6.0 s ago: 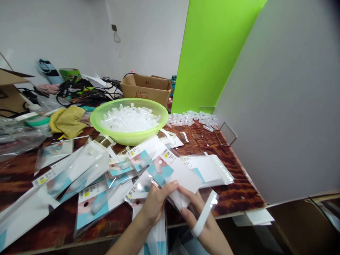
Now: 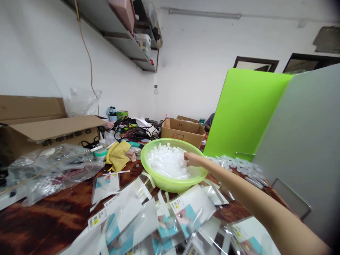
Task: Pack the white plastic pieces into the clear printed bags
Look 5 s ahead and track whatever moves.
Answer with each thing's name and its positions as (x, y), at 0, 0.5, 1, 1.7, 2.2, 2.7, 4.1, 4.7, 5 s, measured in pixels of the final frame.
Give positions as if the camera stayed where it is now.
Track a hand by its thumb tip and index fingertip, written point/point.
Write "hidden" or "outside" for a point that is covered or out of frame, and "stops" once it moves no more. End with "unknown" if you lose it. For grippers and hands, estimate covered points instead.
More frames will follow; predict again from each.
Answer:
clear printed bag with white card: hidden hidden (213, 225) (286, 251) (275, 244) (255, 242) outside outside outside
clear printed bag with white card: (254, 239) (254, 239) (254, 239) (254, 239) (254, 239) (254, 239) (254, 239) outside outside
white plastic piece: hidden hidden (252, 189) outside (263, 254) outside outside hidden hidden

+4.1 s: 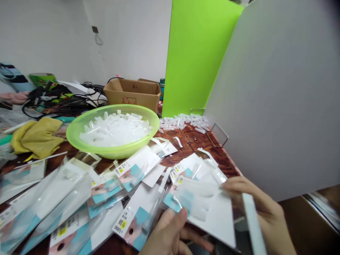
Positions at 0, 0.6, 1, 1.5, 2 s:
clear printed bag with white card: (205, 207) (231, 159) stops
clear printed bag with white card: (195, 172) (194, 177) (204, 174) (185, 178) (173, 180)
left hand: (188, 206)/(196, 208) (193, 187)/(201, 171) (189, 197)/(205, 184) (159, 203)/(177, 193) (144, 200)/(158, 188)
right hand: (231, 193)/(228, 188) (252, 176)/(258, 171) (240, 175)/(227, 170) (206, 189)/(205, 192) (180, 192)/(178, 191)

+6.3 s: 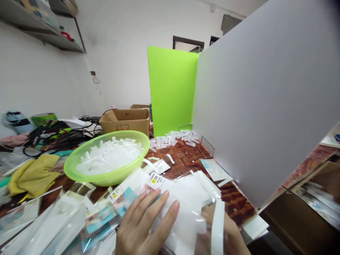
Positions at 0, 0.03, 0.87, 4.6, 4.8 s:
clear printed bag with white card: (178, 211) (178, 211) (175, 214) (207, 171) (207, 171)
left hand: (160, 224)/(176, 205) (160, 224)/(176, 205) (156, 216)/(172, 201) (122, 218)/(142, 197) (130, 215)/(147, 195)

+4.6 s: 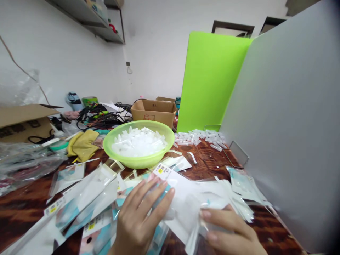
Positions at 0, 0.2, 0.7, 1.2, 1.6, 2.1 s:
clear printed bag with white card: (181, 200) (183, 199) (178, 199) (176, 200) (178, 206) (176, 209)
left hand: (151, 206)/(172, 192) (157, 205)/(176, 192) (156, 211)/(173, 197) (153, 210)/(169, 194) (154, 215)/(169, 200) (155, 214)/(170, 199)

